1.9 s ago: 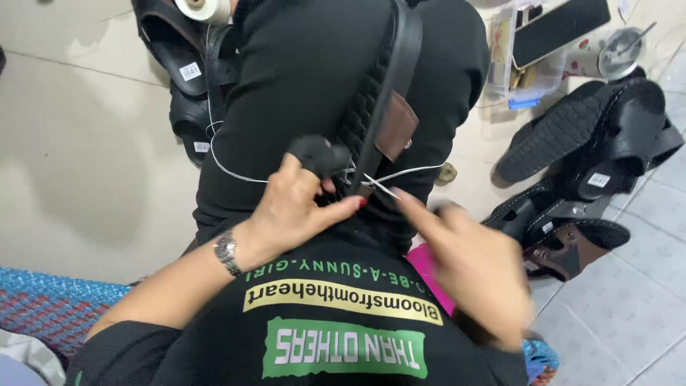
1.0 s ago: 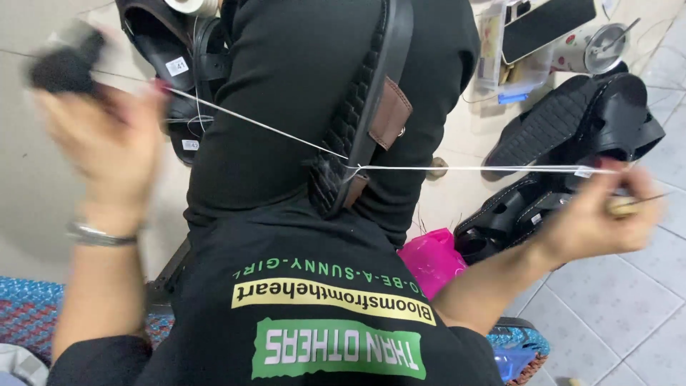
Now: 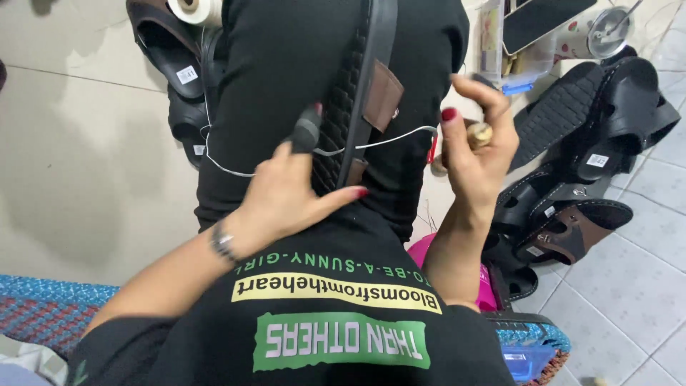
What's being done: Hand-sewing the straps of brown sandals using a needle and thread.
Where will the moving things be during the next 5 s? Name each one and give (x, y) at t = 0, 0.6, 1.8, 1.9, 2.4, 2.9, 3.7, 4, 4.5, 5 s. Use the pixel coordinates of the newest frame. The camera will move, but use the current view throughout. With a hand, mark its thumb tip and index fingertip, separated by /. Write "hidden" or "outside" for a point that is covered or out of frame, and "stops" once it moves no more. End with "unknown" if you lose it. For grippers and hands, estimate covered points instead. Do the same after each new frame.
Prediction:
black-soled sandal with brown straps: (362, 96) (352, 110) (351, 132) (351, 132) (352, 130) (350, 124) (359, 119) (354, 121) stops
wooden-handled sewing awl: (477, 131) (394, 129) (387, 189) (385, 188) (381, 183) (355, 174) (386, 194) (392, 200) (388, 197) (593, 192)
white sewing thread: (359, 148) (331, 168) (331, 188) (331, 188) (331, 188) (331, 188) (341, 172) (341, 169) (347, 165) (348, 164)
left hand: (354, 193)/(309, 140) (347, 196)/(322, 171) (152, 103)/(102, 91) (222, 127)/(175, 40) (325, 205)/(341, 114) (328, 191)/(323, 125) (339, 197)/(321, 152) (319, 204)/(301, 127) (321, 189)/(320, 143) (227, 145)/(220, 130)
right hand: (446, 113)/(464, 87) (368, 139)/(381, 108) (384, 202)/(363, 171) (382, 197)/(358, 172) (383, 198)/(354, 171) (355, 189)/(346, 168) (411, 216)/(381, 178) (367, 198)/(372, 174) (397, 202)/(378, 173) (570, 182)/(557, 164)

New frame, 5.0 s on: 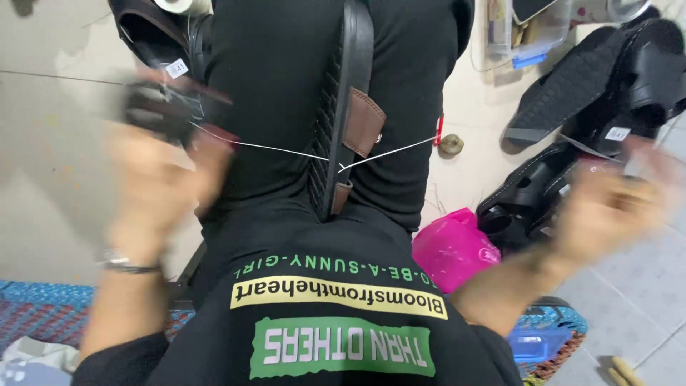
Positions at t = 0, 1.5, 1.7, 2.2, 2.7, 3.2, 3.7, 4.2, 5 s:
black-soled sandal with brown straps: (346, 116) (349, 120) (356, 113) (352, 112) (355, 115) (360, 112) (344, 120) (347, 112) (354, 116)
wooden-handled sewing awl: (624, 188) (382, 176) (366, 170) (357, 162) (448, 222) (414, 195) (556, 194) (396, 189) (575, 213)
white sewing thread: (341, 166) (322, 168) (322, 168) (323, 161) (340, 167) (359, 168) (348, 164) (348, 165) (355, 160)
left hand: (212, 149)/(202, 135) (335, 202)/(340, 98) (337, 200)/(346, 92) (311, 177)/(318, 150) (328, 197)/(302, 133) (358, 205)/(334, 130) (246, 139)/(220, 110) (341, 196)/(309, 123) (218, 120)/(182, 99)
right hand: (597, 176)/(583, 155) (382, 187)/(349, 155) (365, 176)/(344, 144) (369, 169)/(357, 157) (422, 232)/(421, 174) (400, 193)/(390, 180) (512, 159)/(515, 152) (376, 197)/(373, 196) (575, 163)/(580, 164)

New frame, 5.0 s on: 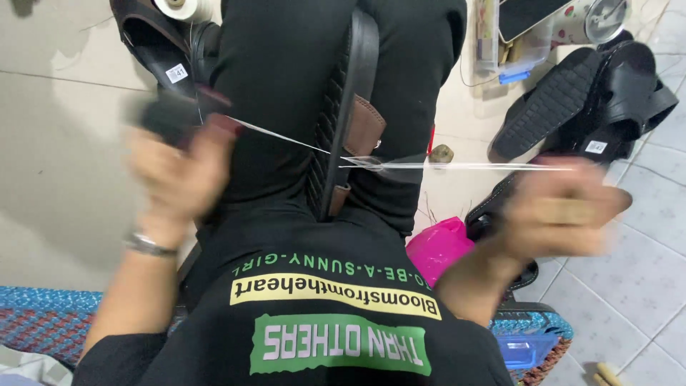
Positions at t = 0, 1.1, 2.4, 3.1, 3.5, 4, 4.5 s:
wooden-handled sewing awl: (563, 211) (479, 122) (366, 156) (414, 184) (397, 168) (401, 182) (649, 210)
white sewing thread: (354, 161) (347, 162) (339, 150) (354, 162) (353, 158) (359, 159) (349, 157)
left hand: (218, 122)/(184, 100) (191, 150)/(170, 175) (321, 169)/(326, 144) (327, 191)/(308, 120) (337, 194)/(326, 127) (346, 195)/(328, 126) (174, 109)/(161, 131)
right hand: (561, 164)/(565, 165) (453, 144)/(450, 111) (370, 167)/(369, 151) (383, 182)/(397, 154) (373, 173)/(379, 160) (386, 180)/(387, 176) (665, 167)/(656, 157)

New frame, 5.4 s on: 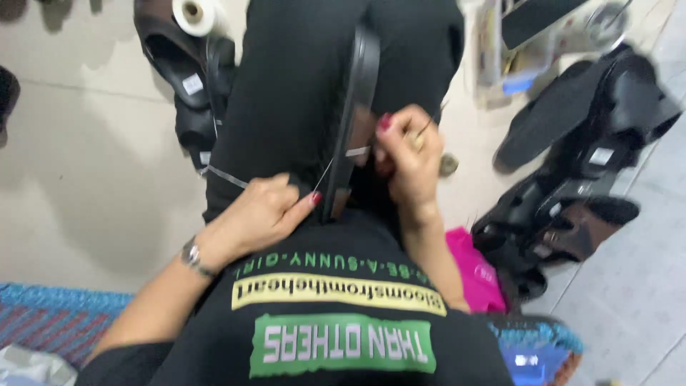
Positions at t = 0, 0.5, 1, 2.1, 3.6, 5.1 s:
wooden-handled sewing awl: (418, 137) (526, 146) (390, 157) (371, 156) (423, 147) (401, 166)
white sewing thread: (341, 158) (333, 157) (323, 155) (331, 164) (358, 148) (332, 159)
right hand: (383, 131)/(384, 144) (514, 147)/(528, 127) (387, 171)/(357, 138) (382, 168)/(376, 150) (409, 129)/(408, 131) (405, 183)/(368, 151)

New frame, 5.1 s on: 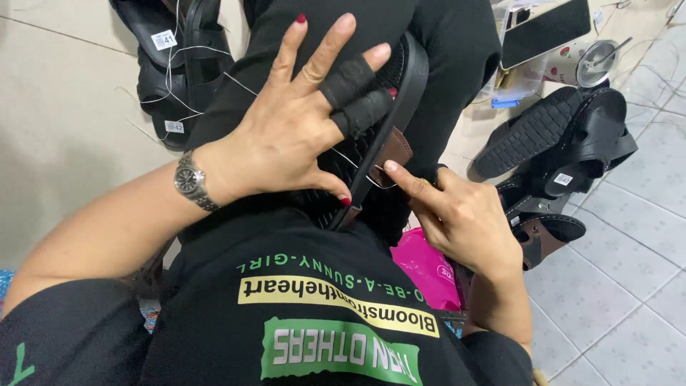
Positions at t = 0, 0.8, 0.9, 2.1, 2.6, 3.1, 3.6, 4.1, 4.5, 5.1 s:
black-soled sandal with brown straps: (384, 134) (382, 123) (382, 123) (387, 127) (369, 125) stops
wooden-handled sewing awl: (420, 182) (391, 164) (390, 159) (410, 205) (536, 210) (471, 147) (500, 199) (405, 259) (422, 248) (448, 194)
white sewing thread: (354, 165) (354, 166) (360, 151) (379, 166) (374, 154) (381, 160) (352, 152) stops
left hand: (335, 197)/(387, 97) (326, 194)/(347, 175) (348, 160)/(353, 144) (373, 192)/(371, 121) (284, 125)/(283, 106) (345, 182)/(302, 185) (270, 162)/(261, 169) (360, 333)/(331, 306) (366, 298)/(402, 211) (314, 145)/(334, 109)
right hand: (419, 199)/(390, 162) (398, 173)/(396, 156) (397, 170)/(392, 153) (402, 199)/(401, 179) (507, 192)/(535, 168) (442, 140)/(439, 149) (464, 177)/(474, 165) (379, 251)/(376, 246) (391, 210)/(394, 205) (427, 199)/(427, 159)

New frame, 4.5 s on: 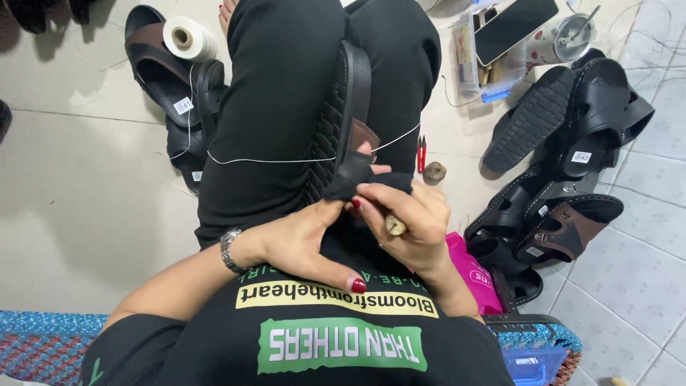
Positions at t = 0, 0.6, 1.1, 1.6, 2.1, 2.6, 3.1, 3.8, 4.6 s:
black-soled sandal with brown straps: (343, 127) (343, 127) (344, 133) (342, 131) (334, 121) (334, 121) (342, 133) (360, 125) (342, 141)
wooden-handled sewing awl: (396, 224) (417, 172) (390, 161) (356, 158) (356, 156) (356, 152) (431, 202) (429, 167) (439, 138)
white sewing thread: (327, 159) (327, 159) (327, 159) (327, 159) (339, 156) (331, 151) (348, 165) (370, 166) (345, 164)
left hand: (352, 281)/(374, 195) (274, 151)/(287, 118) (321, 187)/(337, 88) (323, 198)/(337, 101) (313, 158)/(320, 145) (320, 167)/(314, 145) (320, 184)/(294, 118) (361, 183)/(327, 112) (133, 94)/(91, 52)
right hand: (360, 196)/(359, 189) (400, 181)/(386, 143) (386, 173)/(356, 141) (356, 174)/(344, 145) (366, 165)/(360, 151) (360, 157)/(346, 139) (423, 221)/(412, 173) (415, 184)/(414, 186) unknown

